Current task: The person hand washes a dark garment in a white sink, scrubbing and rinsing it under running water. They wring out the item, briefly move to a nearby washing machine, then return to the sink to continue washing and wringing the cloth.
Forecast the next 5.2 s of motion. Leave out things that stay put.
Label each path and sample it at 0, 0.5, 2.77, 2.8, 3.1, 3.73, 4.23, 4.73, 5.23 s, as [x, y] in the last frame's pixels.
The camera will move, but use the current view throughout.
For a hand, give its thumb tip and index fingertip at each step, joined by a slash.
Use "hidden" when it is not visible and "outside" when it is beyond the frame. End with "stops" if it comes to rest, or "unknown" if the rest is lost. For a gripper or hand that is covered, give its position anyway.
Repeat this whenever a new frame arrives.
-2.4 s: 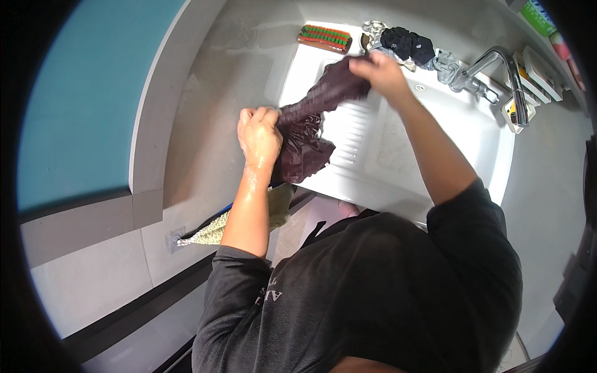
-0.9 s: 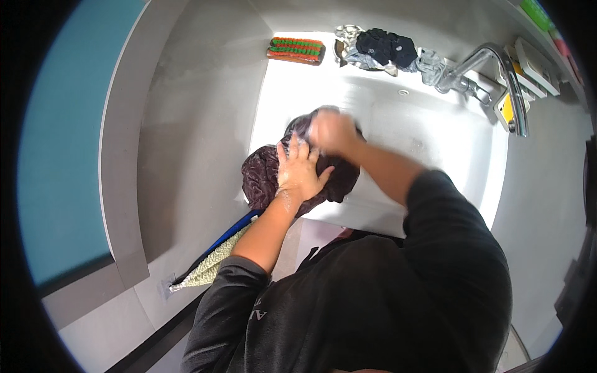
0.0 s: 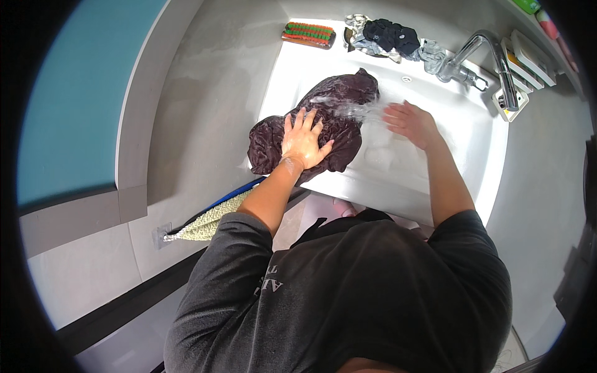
dark maroon garment with white trim: [317, 123] [318, 124] [313, 134] [315, 133] [304, 142] [317, 133] [312, 129] [302, 140] [305, 134]
left hand: [330, 142]/[319, 121] [330, 141]/[319, 121] [336, 144]/[328, 122] [335, 143]/[327, 120] [331, 137]/[319, 113] [338, 136]/[322, 111] [337, 138]/[305, 100] [325, 125]/[319, 121] [323, 125]/[312, 95]
right hand: [404, 101]/[389, 106] [387, 97]/[373, 101] [324, 96]/[332, 96] [327, 93]/[334, 92] [313, 130]/[317, 124] [332, 79]/[339, 83] [322, 92]/[329, 88] [317, 115]/[322, 117] [313, 78]/[322, 82]

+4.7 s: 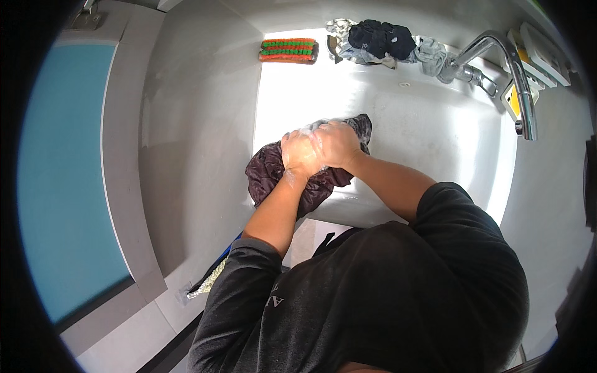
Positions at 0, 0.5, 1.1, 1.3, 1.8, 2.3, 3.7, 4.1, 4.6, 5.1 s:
dark maroon garment with white trim: [300, 166] [302, 158] [322, 140] [307, 150] [309, 148] [308, 150] [313, 153] [300, 167] [309, 157] [304, 160]
left hand: [321, 146]/[315, 141] [320, 146]/[302, 116] [323, 180]/[319, 159] [316, 185]/[309, 165] [316, 184]/[310, 163] [317, 184]/[306, 162] [341, 168]/[314, 146] [348, 173]/[327, 145] [345, 170]/[314, 136] [338, 173]/[310, 144]
right hand: [311, 138]/[317, 138] [300, 96]/[310, 97] [430, 128]/[433, 127] [390, 105]/[380, 108] [382, 112]/[375, 115] [388, 103]/[380, 112] [314, 83]/[330, 79] [320, 143]/[329, 142] [327, 93]/[336, 88] [315, 128]/[323, 127]

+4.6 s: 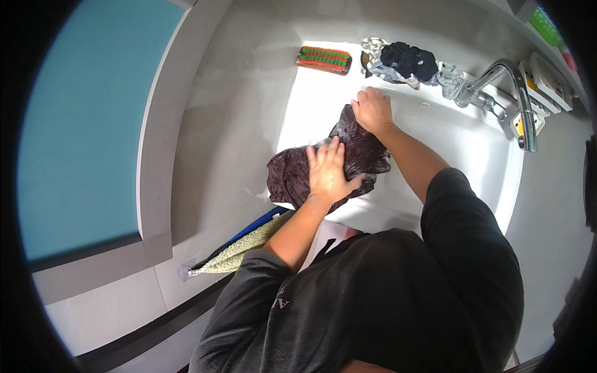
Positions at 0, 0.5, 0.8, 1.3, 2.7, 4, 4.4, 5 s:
dark maroon garment with white trim: [328, 163] [324, 165] [320, 171] [318, 174] [329, 146] [323, 152] [323, 151] [319, 156]
left hand: [361, 179]/[336, 143] [353, 181]/[331, 151] [349, 180]/[329, 153] [345, 170]/[341, 140] [330, 175]/[326, 157] [327, 173]/[324, 163] [329, 174]/[327, 166] [344, 166]/[331, 140]
right hand: [352, 106]/[360, 103] [337, 137]/[344, 137] [328, 145]/[337, 142] [336, 182]/[338, 173] [440, 128]/[443, 124] [408, 130]/[403, 135] [389, 126]/[388, 129] [337, 134]/[345, 135]

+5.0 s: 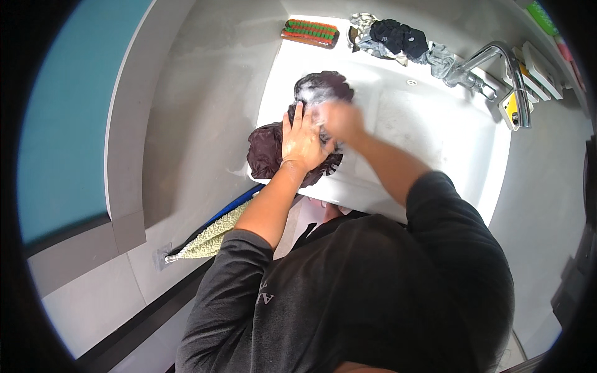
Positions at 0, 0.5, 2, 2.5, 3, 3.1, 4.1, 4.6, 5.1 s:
dark maroon garment with white trim: [300, 131] [306, 122] [303, 134] [307, 131] [303, 140] [301, 143] [300, 146] [302, 139] [301, 147]
left hand: [327, 140]/[313, 114] [329, 142]/[318, 114] [330, 141]/[317, 119] [331, 139]/[308, 104] [331, 140]/[315, 113] [328, 140]/[313, 117] [325, 143]/[311, 117] [332, 141]/[314, 103] [329, 128]/[317, 108]
right hand: [320, 109]/[328, 111] [328, 86]/[336, 89] [317, 114]/[324, 114] [324, 98]/[334, 97] [315, 106]/[328, 104] [307, 125]/[318, 123] [303, 126]/[311, 125] [332, 126]/[336, 107] [318, 103]/[325, 103]

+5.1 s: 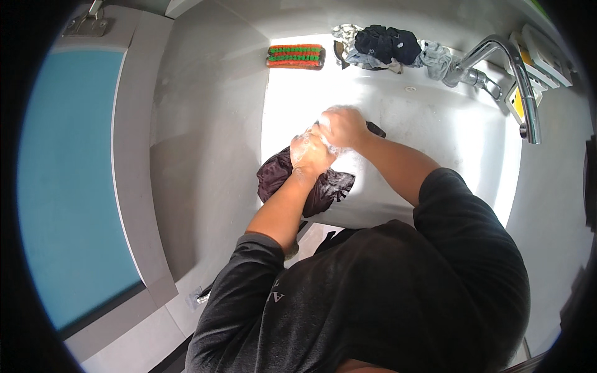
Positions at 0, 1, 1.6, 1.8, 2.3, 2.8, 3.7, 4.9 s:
dark maroon garment with white trim: [310, 173] [296, 99] [315, 134] [318, 133] [311, 127] [315, 144] [317, 141] [315, 149]
left hand: [335, 149]/[320, 129] [302, 118]/[273, 107] [294, 166]/[281, 143] [301, 166]/[293, 134] [327, 152]/[327, 143] [344, 161]/[335, 151] [348, 145]/[337, 116] [334, 156]/[323, 143]
right hand: [319, 126]/[327, 123] [249, 53]/[250, 73] [376, 131]/[377, 133] [442, 119]/[442, 121] [396, 100]/[382, 108] [401, 119]/[388, 121] [378, 119]/[371, 117] [368, 88]/[367, 93]

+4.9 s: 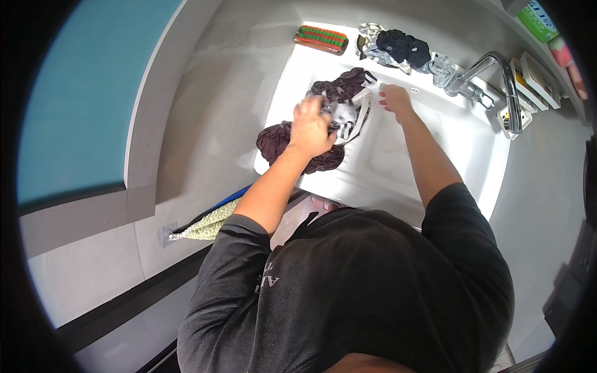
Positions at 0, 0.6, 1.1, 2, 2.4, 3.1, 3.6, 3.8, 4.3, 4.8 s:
dark maroon garment with white trim: [319, 123] [306, 140] [309, 140] [315, 135] [320, 127] [322, 123] [324, 122] [321, 122] [323, 125] [325, 125]
left hand: [335, 133]/[329, 119] [332, 144]/[324, 118] [341, 150]/[332, 124] [340, 151]/[329, 126] [333, 149]/[330, 137] [330, 151]/[328, 133] [332, 148]/[325, 139] [330, 147]/[327, 132] [286, 111]/[294, 110] [310, 124]/[316, 114]
right hand: [378, 86]/[376, 90] [324, 125]/[328, 122] [326, 117]/[336, 115] [325, 93]/[332, 95] [331, 79]/[337, 74] [395, 102]/[383, 105] [429, 133]/[424, 132] [387, 101]/[377, 104] [364, 113]/[368, 109] [366, 131]/[370, 121]

